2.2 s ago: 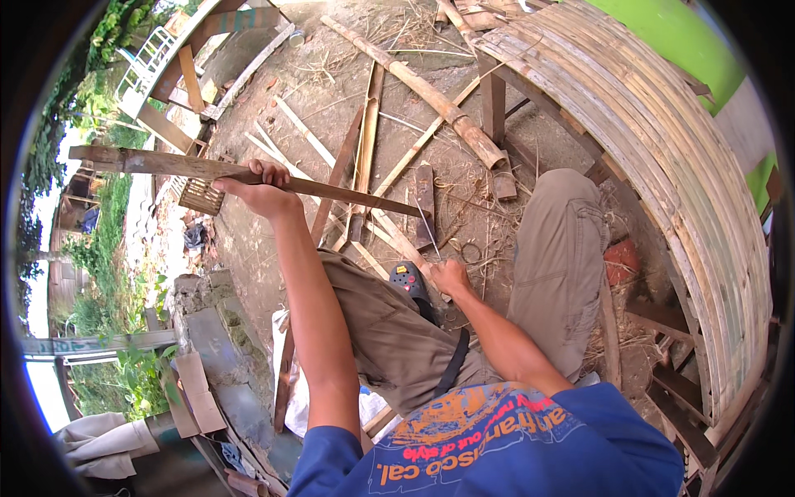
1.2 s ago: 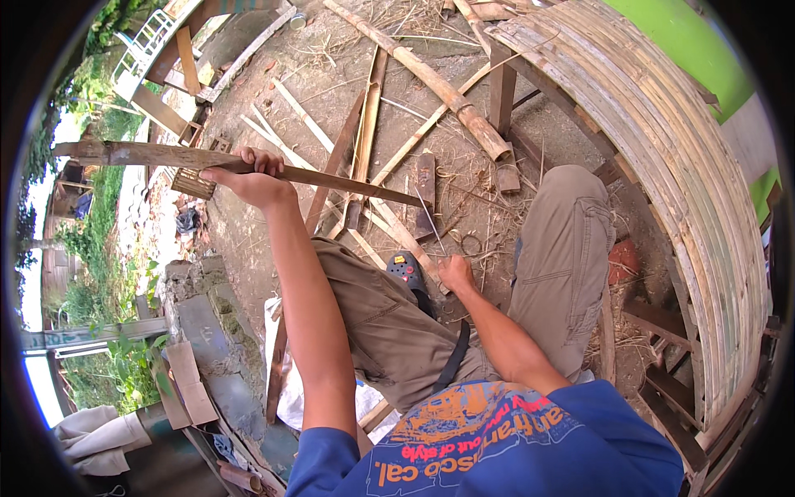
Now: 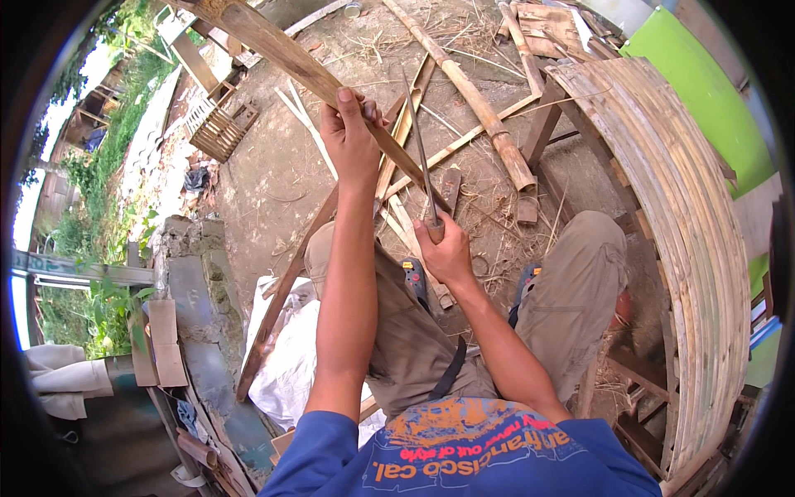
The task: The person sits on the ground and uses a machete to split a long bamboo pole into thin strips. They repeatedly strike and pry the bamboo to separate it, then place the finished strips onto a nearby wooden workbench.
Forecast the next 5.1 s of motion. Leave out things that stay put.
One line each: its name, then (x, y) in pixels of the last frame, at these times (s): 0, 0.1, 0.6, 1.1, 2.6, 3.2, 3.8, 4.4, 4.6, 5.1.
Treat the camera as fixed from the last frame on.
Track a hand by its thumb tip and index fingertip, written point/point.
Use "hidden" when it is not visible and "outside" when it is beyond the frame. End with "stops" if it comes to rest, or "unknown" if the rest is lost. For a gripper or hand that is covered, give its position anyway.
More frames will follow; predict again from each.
long split bamboo strip: (342, 97) (351, 98) (334, 109) (353, 114) (364, 74) (380, 72) (363, 79) (317, 106) (321, 108) (310, 101)
machete with wooden handle: (422, 162) (426, 177) (435, 217) (411, 173) (472, 227) (464, 235) (465, 240) (413, 215) (419, 223) (447, 230)
left hand: (344, 91)/(360, 100) (350, 90)/(366, 98) (328, 93)/(346, 106) (341, 99)/(359, 109) (368, 86)/(388, 74) (398, 93)/(396, 94) (377, 91)/(394, 96) (323, 103)/(333, 101) stops
right hand: (417, 223)/(428, 225) (422, 229)/(435, 235) (435, 248)/(444, 253) (416, 231)/(428, 238) (459, 248)/(464, 261) (453, 253)/(460, 268) (453, 253)/(461, 265) (407, 254)/(422, 258) (412, 258)/(427, 261) (428, 254)/(439, 263)

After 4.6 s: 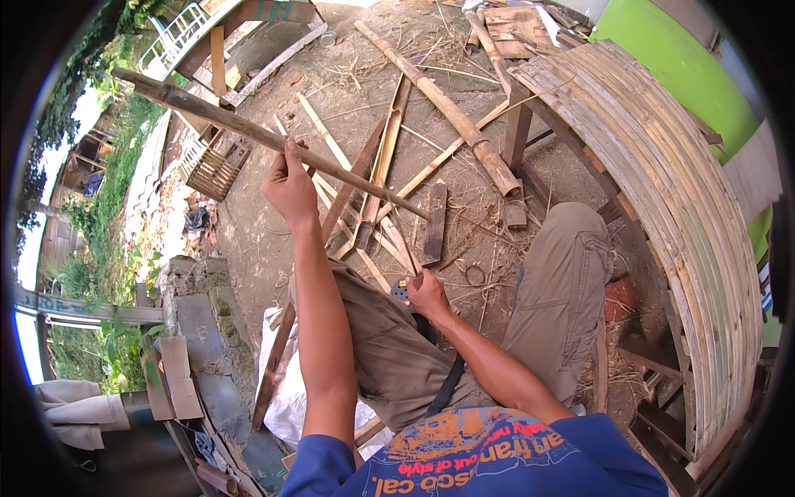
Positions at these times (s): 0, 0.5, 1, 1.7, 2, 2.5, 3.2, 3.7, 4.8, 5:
long split bamboo strip: (292, 149) (282, 144) (291, 112) (364, 140) (448, 182) (546, 197) (571, 187) (571, 191) (578, 193) (567, 191)
machete with wooden handle: (405, 242) (435, 245) (441, 214) (518, 158) (633, 198) (677, 282) (702, 295) (700, 294) (669, 290) (742, 330)
left hand: (290, 141)/(300, 138) (289, 142)/(300, 138) (285, 109)/(309, 95) (413, 61)/(414, 85) (538, 176)/(519, 171) (630, 244)/(617, 225) (632, 245)/(626, 225) (629, 250)/(623, 229) (637, 256)/(629, 233) (628, 251)/(623, 229)
right hand: (402, 277)/(418, 278) (419, 271)/(432, 279) (426, 243)/(436, 251) (478, 206)/(474, 212) (565, 225)/(561, 227) (624, 303)/(621, 308) (654, 324)/(648, 333) (643, 322)/(636, 333) (623, 331)/(620, 343) (666, 335)/(653, 344)

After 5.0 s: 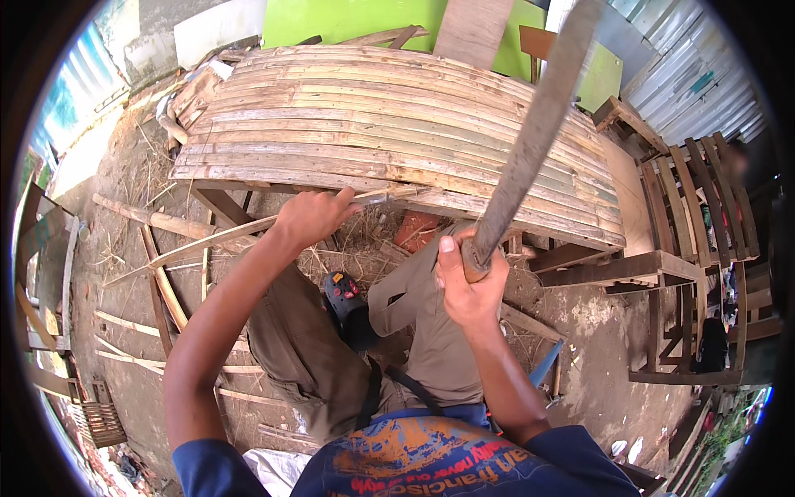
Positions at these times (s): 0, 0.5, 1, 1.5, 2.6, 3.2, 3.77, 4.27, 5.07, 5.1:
long split bamboo strip: (267, 222) (271, 217) (287, 234) (270, 216) (263, 224) (280, 242) (318, 247) (322, 250) (257, 221) (256, 221)
machete with wooden handle: (528, 149) (486, 158) (441, 207) (442, 210) (496, 178) (465, 174) (456, 198) (465, 197) (443, 211) (442, 210)
left hand: (358, 210)/(341, 197) (361, 207)/(346, 199) (378, 227)/(364, 209) (375, 215)/(361, 201) (379, 218)/(356, 213) (385, 219)/(355, 230) (388, 227)/(377, 218) (395, 246)/(380, 233) (392, 217)/(356, 210) (393, 214)/(357, 207)
right hand: (439, 242)/(442, 256) (441, 247)/(449, 259) (427, 272)/(435, 286) (425, 273)/(434, 286) (435, 252)/(441, 264) (445, 243)/(452, 253) (435, 263)/(441, 267) (435, 265)/(438, 271) (420, 275)/(423, 285) (420, 274)/(423, 284)

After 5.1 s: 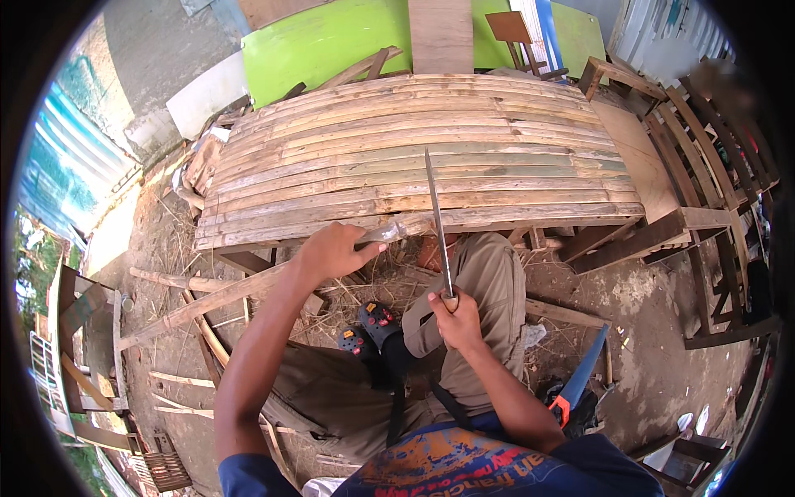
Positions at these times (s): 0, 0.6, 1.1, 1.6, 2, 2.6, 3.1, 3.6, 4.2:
long split bamboo strip: (267, 281) (278, 282) (279, 295) (276, 299) (275, 304) (304, 305) (340, 299) (432, 248) (402, 224)
machete with wooden handle: (439, 230) (425, 217) (460, 214) (511, 171) (427, 214) (493, 204) (590, 179) (596, 114) (510, 212)
left hand: (386, 248)/(355, 248) (386, 253)/(359, 254) (387, 254)/(360, 259) (385, 252)/(356, 259) (385, 253)/(355, 261) (404, 285)/(377, 278) (447, 280)/(424, 271) (443, 230)/(439, 256) (391, 153)/(428, 166)
right hand: (430, 296)/(437, 305) (428, 276)/(440, 287) (434, 275)/(443, 282) (445, 268)/(454, 279) (431, 275)/(444, 290) (452, 265)/(455, 281) (499, 239)/(501, 247) (511, 179)/(511, 198) (475, 283)/(471, 288)

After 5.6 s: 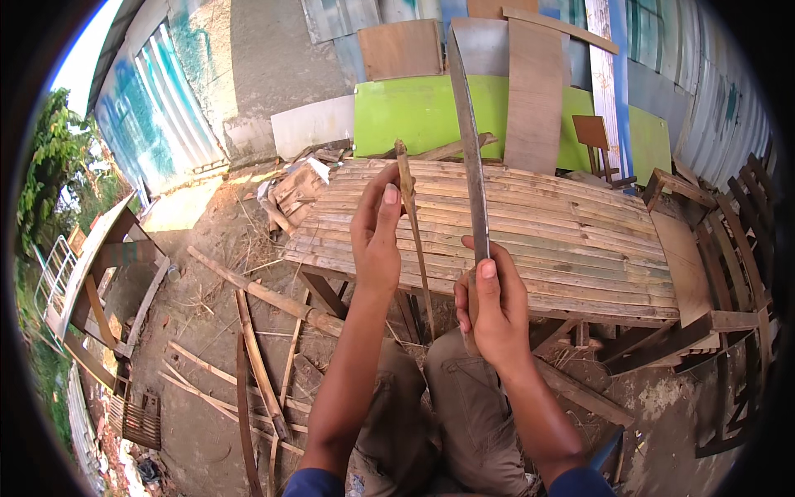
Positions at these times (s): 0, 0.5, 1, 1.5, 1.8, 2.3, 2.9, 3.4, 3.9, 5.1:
long split bamboo strip: (415, 230) (356, 270) (333, 437) (360, 496) outside outside outside outside outside (306, 366)
machete with wooden handle: (473, 168) (422, 229) (345, 356) (277, 456) (293, 470) (303, 478) (292, 490) (296, 484) outside (408, 386)
left hand: (385, 188)/(400, 169) (273, 176)/(320, 146) (287, 419)/(292, 378) outside outside outside outside outside outside (203, 311)/(212, 324)
right hand: (484, 258)/(463, 245) (428, 307)/(419, 289) (390, 464)/(381, 428) outside/(367, 496) outside outside outside outside outside (415, 432)/(419, 424)

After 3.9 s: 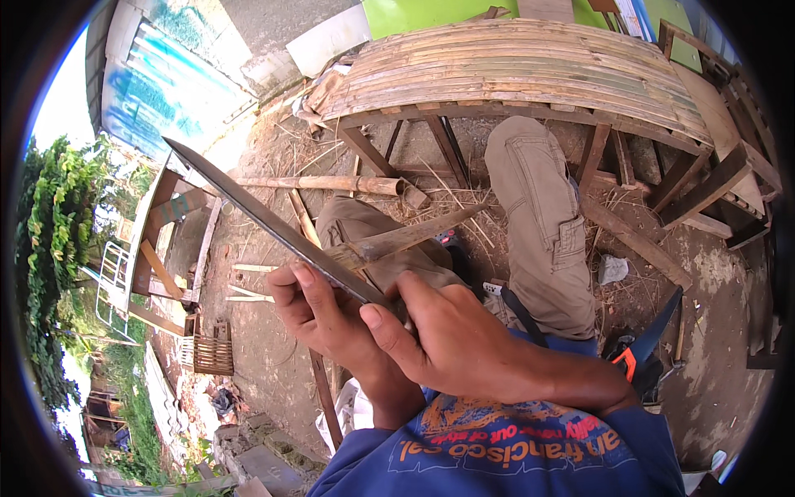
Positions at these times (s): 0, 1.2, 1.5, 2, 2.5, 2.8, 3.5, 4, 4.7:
long split bamboo strip: (385, 245) (339, 145) (365, 123) (412, 114) (398, 113) (391, 117) (340, 141) (381, 146) (387, 169)
machete with wooden handle: (286, 236) (440, 168) (445, 164) (420, 78) (403, 100) (419, 127) (387, 149) (432, 174) (354, 151)
left hand: (293, 270)/(309, 271) (248, 109)/(256, 126) (284, 66)/(291, 75) (366, 18)/(355, 35) (327, 29)/(319, 49) (315, 41)/(307, 59) (262, 122)/(277, 116) (282, 103)/(283, 105) (270, 126)/(288, 115)
right hand: (370, 315)/(405, 312) (453, 214)/(461, 220) (468, 211)/(473, 199) (449, 144)/(456, 86) (448, 181)/(449, 134) (455, 194)/(453, 152) (428, 220)/(428, 177) (447, 226)/(451, 194) (414, 233)/(414, 189)

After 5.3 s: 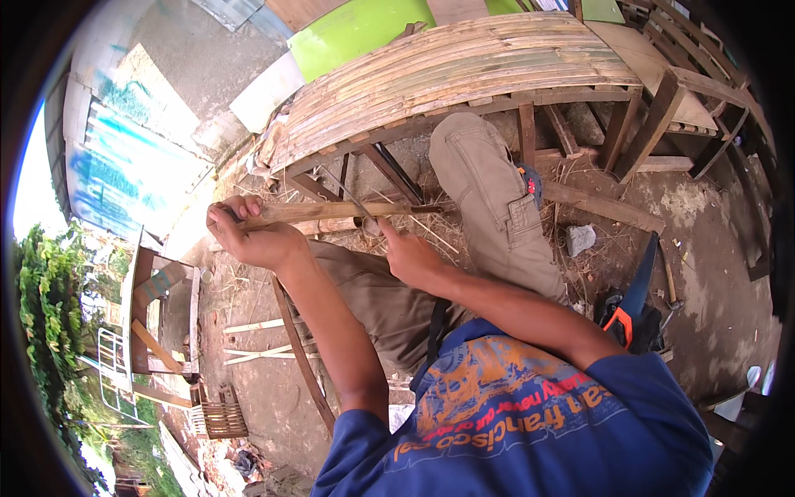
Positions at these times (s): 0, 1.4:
long split bamboo strip: (323, 211) (292, 155)
machete with wooden handle: (354, 203) (356, 155)
left hand: (207, 212)/(225, 211) (203, 137)/(268, 115)
right hand: (389, 247)/(382, 217) (385, 221)/(385, 192)

